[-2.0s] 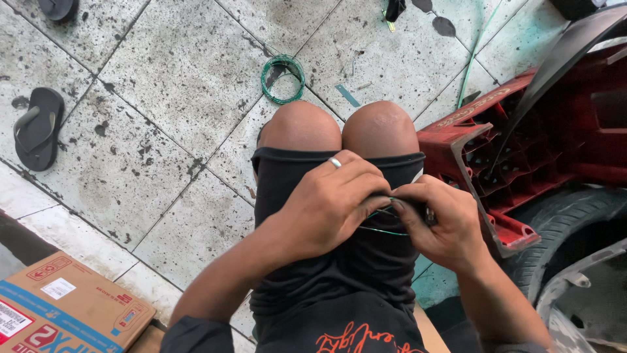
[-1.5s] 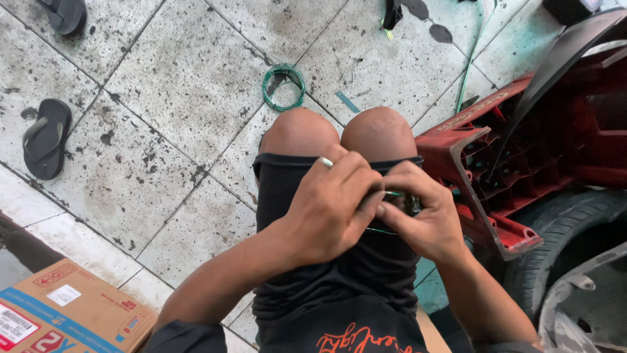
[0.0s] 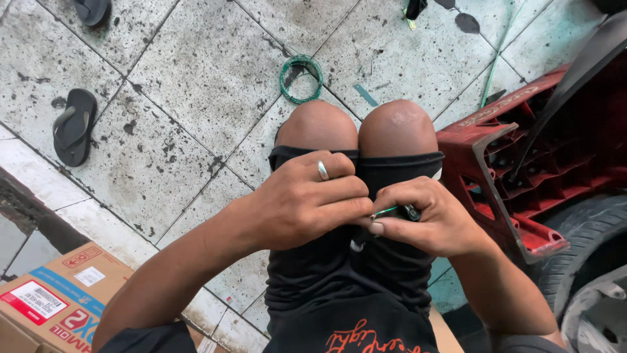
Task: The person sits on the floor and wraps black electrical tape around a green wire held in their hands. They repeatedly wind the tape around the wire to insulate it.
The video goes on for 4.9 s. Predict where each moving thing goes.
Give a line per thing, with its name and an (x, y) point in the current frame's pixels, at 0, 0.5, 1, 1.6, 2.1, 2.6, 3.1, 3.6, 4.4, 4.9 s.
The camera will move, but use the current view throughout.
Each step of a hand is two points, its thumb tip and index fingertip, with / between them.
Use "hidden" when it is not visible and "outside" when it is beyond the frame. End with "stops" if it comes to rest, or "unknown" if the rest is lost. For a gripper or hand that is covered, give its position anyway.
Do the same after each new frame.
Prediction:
green wire with black connector: (376, 214) (376, 213) (368, 201) (377, 206) (356, 198) (374, 207) (356, 198) (384, 184) (444, 231) (431, 204)
green lighter with metal top: (411, 212) (405, 208) (392, 213) (409, 208) (405, 210) (401, 211) (404, 221) (407, 231) (501, 232) (480, 234)
left hand: (376, 215)/(369, 206) (377, 212)/(371, 208) (364, 195)/(348, 203) (375, 208)/(377, 197) (352, 196)/(346, 202) (371, 213)/(367, 209) (354, 198)/(343, 199) (398, 194)/(400, 169) (431, 221)/(442, 215) (428, 206)/(429, 206)
right hand: (366, 225)/(367, 229) (372, 226)/(377, 230) (364, 206)/(365, 201) (372, 218)/(373, 220) (362, 211)/(364, 197) (369, 221)/(373, 224) (358, 210)/(361, 199) (396, 191)/(381, 191) (448, 222)/(454, 231) (436, 213)/(434, 213)

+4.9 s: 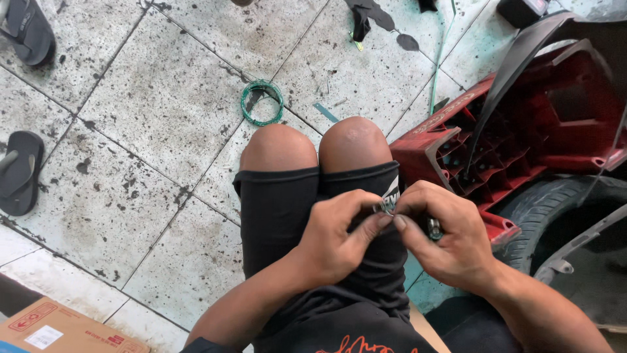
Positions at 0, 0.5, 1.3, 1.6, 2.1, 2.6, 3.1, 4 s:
green wire with black connector: (388, 208) (356, 212) (359, 198) (354, 200) (356, 201) (326, 220) (321, 204) (282, 205)
green lighter with metal top: (434, 230) (421, 228) (403, 224) (398, 214) hidden hidden hidden (379, 166)
left hand: (386, 211)/(387, 210) (366, 204)/(361, 207) (367, 192)/(365, 195) (362, 191)/(359, 194) (357, 194)/(354, 191) (329, 227)/(323, 218) (311, 200)/(308, 207) (261, 194)/(262, 207)
right hand: (394, 216)/(393, 217) (393, 219)/(375, 211) (374, 204)/(366, 212) (365, 197)/(357, 199) (381, 194)/(359, 212) (327, 220)/(327, 214) (331, 205)/(324, 194) (360, 173)/(363, 186)

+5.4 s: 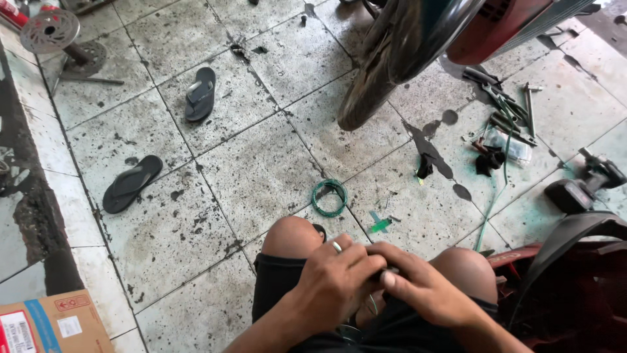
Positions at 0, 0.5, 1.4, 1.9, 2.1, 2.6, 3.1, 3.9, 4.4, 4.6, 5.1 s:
green wire with black connector: (373, 298) (358, 283) (353, 270) (357, 264) (351, 263) (350, 262) hidden hidden (351, 258) (346, 252) (347, 253)
roll of black electrical tape: (386, 274) (415, 240) (392, 246) (395, 243) (390, 245) (388, 243) (385, 244) (387, 243) (397, 244) (398, 251) (383, 248)
left hand: (389, 274)/(381, 269) (379, 245)/(379, 245) (383, 261)/(385, 248) (381, 261)/(387, 247) (377, 256)/(382, 242) (377, 259)/(379, 247) (374, 249)/(373, 247) (374, 251)/(380, 243) (372, 248)/(369, 238) (367, 245)/(366, 240) (357, 239)/(354, 237)
right hand: (386, 278)/(357, 257) (421, 256)/(426, 208) (393, 262)/(380, 218) (388, 275)/(397, 216) (380, 271)/(398, 218) (382, 264)/(379, 215) (382, 261)/(387, 220) (384, 261)/(394, 223) (383, 254)/(413, 233) (386, 240)/(413, 251) (378, 249)/(393, 254)

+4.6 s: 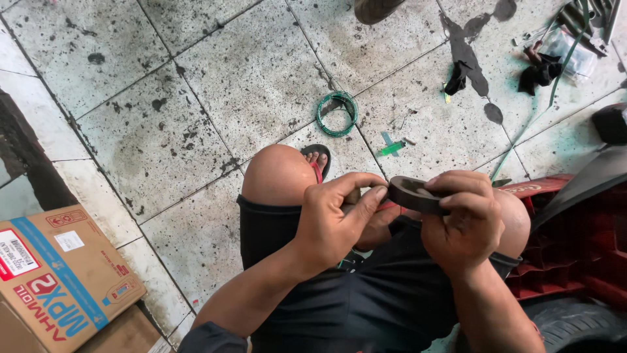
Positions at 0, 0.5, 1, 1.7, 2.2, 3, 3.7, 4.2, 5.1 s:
green wire with black connector: (358, 201) (358, 200) (354, 197) (339, 226) (328, 248) (354, 234) (380, 228) (375, 228) (372, 248)
roll of black electrical tape: (419, 195) (402, 194) (398, 207) (410, 220) (393, 220) (390, 238) (441, 260) (388, 251) (369, 261)
left hand: (385, 194)/(384, 187) (372, 184)/(368, 181) (370, 197)/(372, 202) (394, 215)/(388, 219) (380, 201)/(381, 205) (367, 197)/(377, 182) (372, 212)/(371, 215) (365, 224)/(374, 229) (358, 246)/(366, 241)
right hand: (410, 187)/(442, 204) (398, 200)/(418, 209) (395, 222)/(398, 217) (401, 232)/(393, 203) (398, 231)/(388, 209) (362, 238)/(387, 229) (428, 253)/(447, 244) (377, 253)/(383, 238) (367, 270)/(381, 258)

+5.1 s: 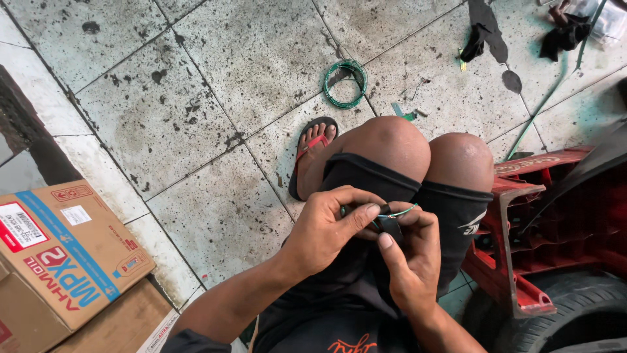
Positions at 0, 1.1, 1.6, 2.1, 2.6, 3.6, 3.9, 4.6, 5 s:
green wire with black connector: (392, 214) (400, 212) (403, 220) (401, 222) (374, 200) (424, 215) (418, 210) (418, 218) (425, 227)
roll of black electrical tape: (389, 227) (393, 239) (439, 258) (430, 186) (398, 165) (422, 231) (419, 229) (415, 240) (437, 269)
left hand: (378, 210)/(386, 206) (384, 211)/(387, 209) (404, 221)/(401, 224) (394, 218)/(392, 210) (379, 203)/(382, 184) (419, 214)/(418, 211) (414, 210)/(415, 210) (405, 216)/(403, 219) (417, 227)/(423, 228)
right hand: (386, 237)/(401, 225) (383, 253)/(411, 235) (480, 289)/(447, 248) (434, 206)/(474, 172) (390, 190)/(413, 143) (429, 221)/(446, 186) (444, 236)/(457, 222) (406, 243)/(419, 242) (436, 310)/(473, 282)

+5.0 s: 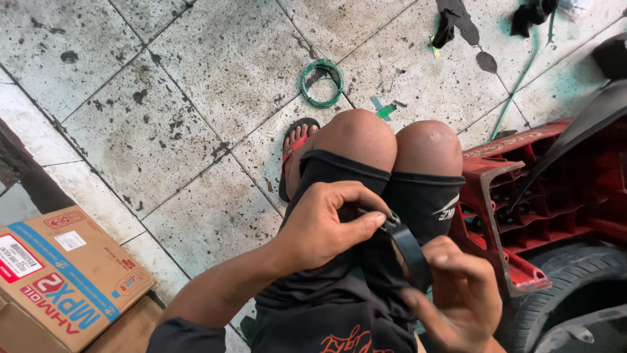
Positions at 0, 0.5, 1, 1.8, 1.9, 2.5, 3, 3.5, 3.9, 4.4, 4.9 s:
green wire with black connector: (390, 216) (391, 228) (380, 220) (396, 203) (398, 204) (402, 233) (396, 227) (390, 222) (385, 218) (397, 181) (396, 217)
roll of black electrical tape: (406, 255) (420, 192) (383, 179) (401, 230) (396, 228) (432, 257) (426, 200) (382, 155) (379, 179) (392, 198) (430, 225)
left hand: (382, 217)/(389, 217) (395, 227)/(389, 219) (368, 212)/(377, 200) (382, 204)/(384, 204) (389, 206)/(393, 206) (406, 227)/(404, 226) (387, 215)/(405, 205) (376, 184)/(379, 179) (380, 197)/(375, 196) (380, 183)/(386, 182) (404, 202)/(406, 195)
right hand: (407, 295)/(439, 263) (425, 214)/(462, 177) (391, 190)/(402, 153) (384, 224)/(402, 202) (379, 227)/(392, 210) (468, 301)/(441, 236) (461, 229)/(468, 171) (393, 190)/(412, 144) (396, 200)/(390, 182) (399, 206)/(400, 205) (464, 252)/(439, 207)

